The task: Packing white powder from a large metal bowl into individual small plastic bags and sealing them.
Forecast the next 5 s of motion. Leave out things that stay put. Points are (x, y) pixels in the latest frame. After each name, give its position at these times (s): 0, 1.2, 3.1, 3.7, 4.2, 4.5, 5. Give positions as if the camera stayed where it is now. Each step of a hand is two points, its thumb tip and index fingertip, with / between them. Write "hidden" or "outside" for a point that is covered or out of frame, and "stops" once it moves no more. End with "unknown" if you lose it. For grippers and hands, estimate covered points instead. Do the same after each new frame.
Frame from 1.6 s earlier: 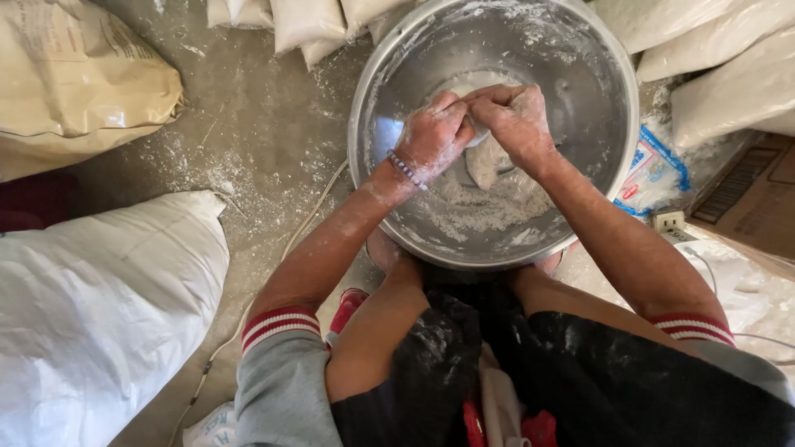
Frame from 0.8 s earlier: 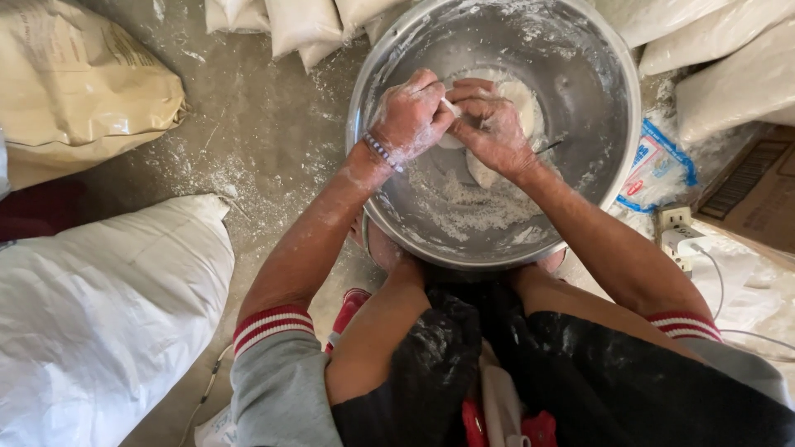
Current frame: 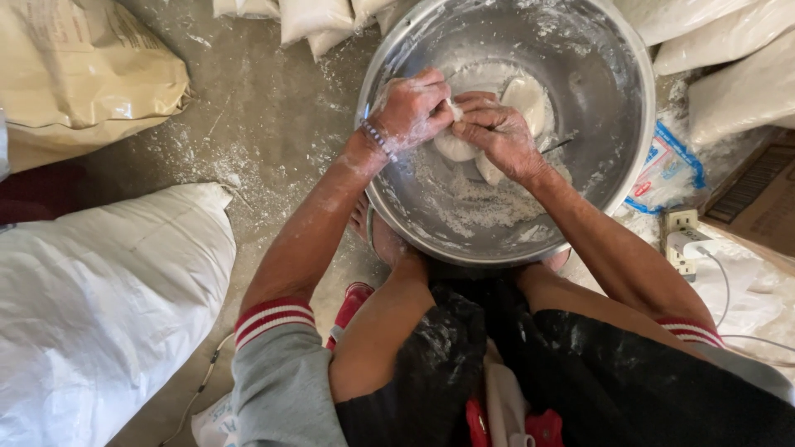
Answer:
small plastic bag of white powder: (456, 137) (456, 148) outside outside outside outside hidden
small plastic bag of white powder: (671, 14) (671, 14) (671, 14) (671, 14) (671, 14) (674, 4) outside
left hand: (447, 100)/(444, 102) (446, 134)/(443, 137) outside outside outside outside outside
right hand: (454, 130)/(450, 122) (449, 140)/(449, 140) (550, 63)/(545, 55) (582, 66)/(575, 60) outside outside outside

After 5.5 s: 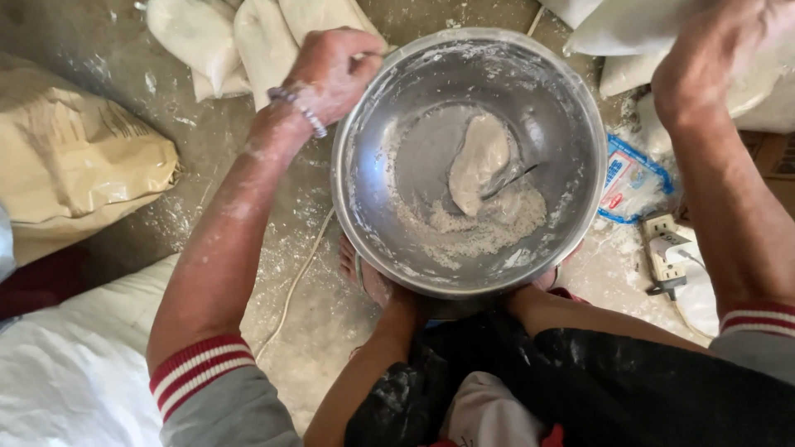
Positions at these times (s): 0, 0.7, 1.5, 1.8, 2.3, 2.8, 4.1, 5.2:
small plastic bag of white powder: (631, 25) (440, 140) (445, 156) (448, 149) (450, 150) (438, 154) (444, 148) (433, 142)
left hand: (374, 59)/(383, 61) (474, 125)/(461, 112) (441, 145)/(441, 150) (410, 193)/(406, 190) (415, 171)/(415, 163) (406, 160)/(407, 159) (465, 157)/(460, 157) (537, 227)/(525, 238)
right hand: outside (456, 134)/(438, 146) (447, 159)/(442, 153) (473, 162)/(481, 155) (479, 155)/(489, 156) (483, 202)/(464, 205) (444, 191)/(439, 85) (424, 153)/(429, 137)

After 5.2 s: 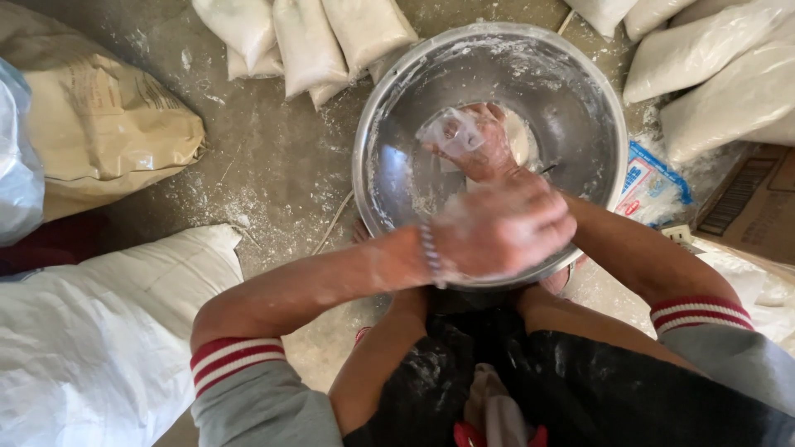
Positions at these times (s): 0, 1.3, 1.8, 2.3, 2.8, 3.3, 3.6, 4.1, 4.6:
small plastic bag of white powder: (457, 139) (454, 147) (459, 152) (468, 149) (458, 160) (465, 154) stops
left hand: (567, 213)/(554, 224) (423, 144)/(422, 162) (485, 183)/(483, 186) (456, 138)/(466, 134) (471, 147)/(479, 161) (453, 141)/(454, 144) (451, 163)/(445, 166) (467, 145)/(474, 152) (459, 151)/(456, 156)
right hand: (449, 145)/(455, 130) (455, 146)/(462, 141) (466, 161)/(454, 155) (491, 179)/(494, 181) (492, 174)/(483, 174) (473, 151)/(464, 145) (469, 150)/(466, 142) (466, 147)/(461, 136) (468, 152)/(468, 142)

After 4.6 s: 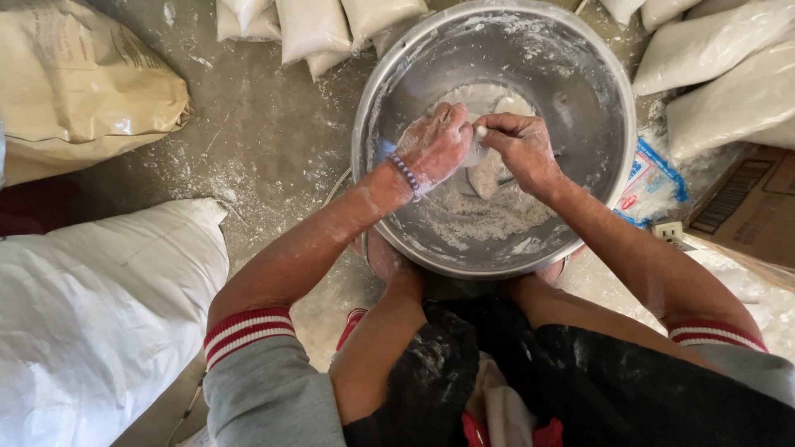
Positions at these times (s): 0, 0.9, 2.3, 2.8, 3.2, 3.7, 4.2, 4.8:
small plastic bag of white powder: (471, 140) (485, 103) stops
left hand: (464, 131)/(461, 137) (478, 102)/(485, 97) (490, 109)/(489, 86) (484, 107)/(493, 86) (480, 105)/(484, 64) (474, 108)/(477, 80) (481, 107)/(488, 84) (474, 105)/(479, 104)
right hand: (475, 132)/(475, 122) (484, 103)/(482, 98) (487, 103)/(474, 102) (485, 100)/(474, 98) (482, 102)/(479, 97) (486, 106)/(485, 106) (485, 104)/(484, 109) (487, 98)/(485, 98)

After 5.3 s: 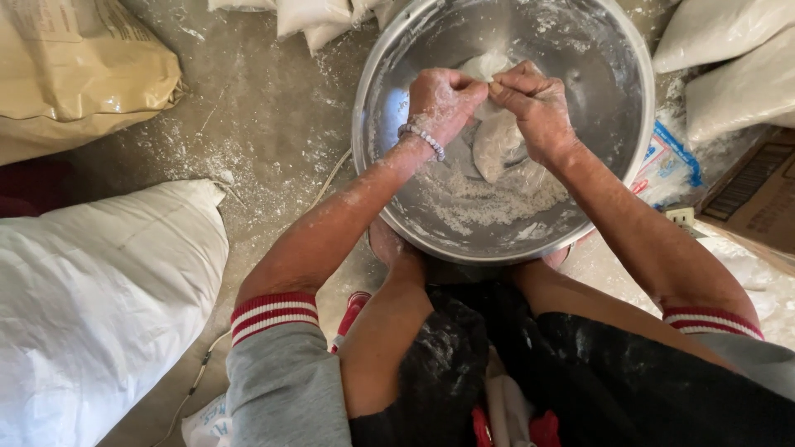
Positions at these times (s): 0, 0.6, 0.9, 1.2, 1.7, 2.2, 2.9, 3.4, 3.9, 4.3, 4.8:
small plastic bag of white powder: (487, 77) (486, 72) (485, 70) (485, 70) (488, 71) (473, 75) (476, 72) (462, 72) (453, 73) (459, 75) (467, 90)
left hand: (486, 87)/(485, 90) (483, 85)/(479, 91) (478, 82)/(472, 89) (481, 86)/(471, 91) (474, 85)/(472, 84) (455, 90)/(451, 95) (459, 99)/(444, 112) (467, 95)/(454, 113) (455, 93)/(446, 116) (463, 100)/(452, 122) (476, 102)/(463, 124)
right hand: (488, 89)/(490, 85) (481, 89)/(482, 81) (483, 84)/(479, 83) (492, 79)/(480, 81) (487, 90)/(481, 78) (467, 83)/(476, 91) (470, 86)/(473, 88) (461, 116)/(456, 93) (449, 105)/(442, 90) (453, 110)/(447, 94) (465, 111)/(459, 98)

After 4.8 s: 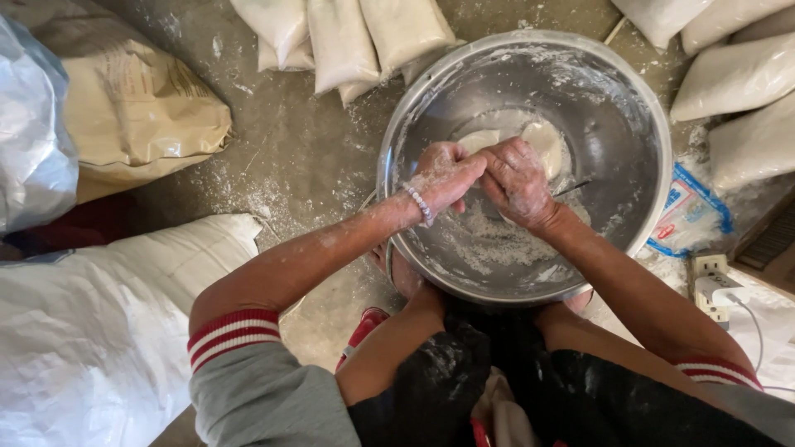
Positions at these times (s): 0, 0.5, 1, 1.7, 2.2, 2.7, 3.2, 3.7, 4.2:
small plastic bag of white powder: (481, 149) (469, 162) (462, 171) (478, 168) (490, 173) (470, 157) (326, 34) outside outside
left hand: (489, 161)/(477, 178) (481, 203)/(470, 117) (489, 220)/(477, 135) (504, 177)/(493, 134) (513, 191)/(498, 141) (487, 182)/(475, 129) outside outside outside
right hand: (479, 166)/(473, 155) (476, 161)/(469, 153) (464, 136)/(461, 126) (456, 221)/(486, 128) (469, 207)/(484, 161) (466, 215)/(476, 152) (529, 165)/(524, 155) (577, 145)/(572, 139) (676, 115)/(674, 105)

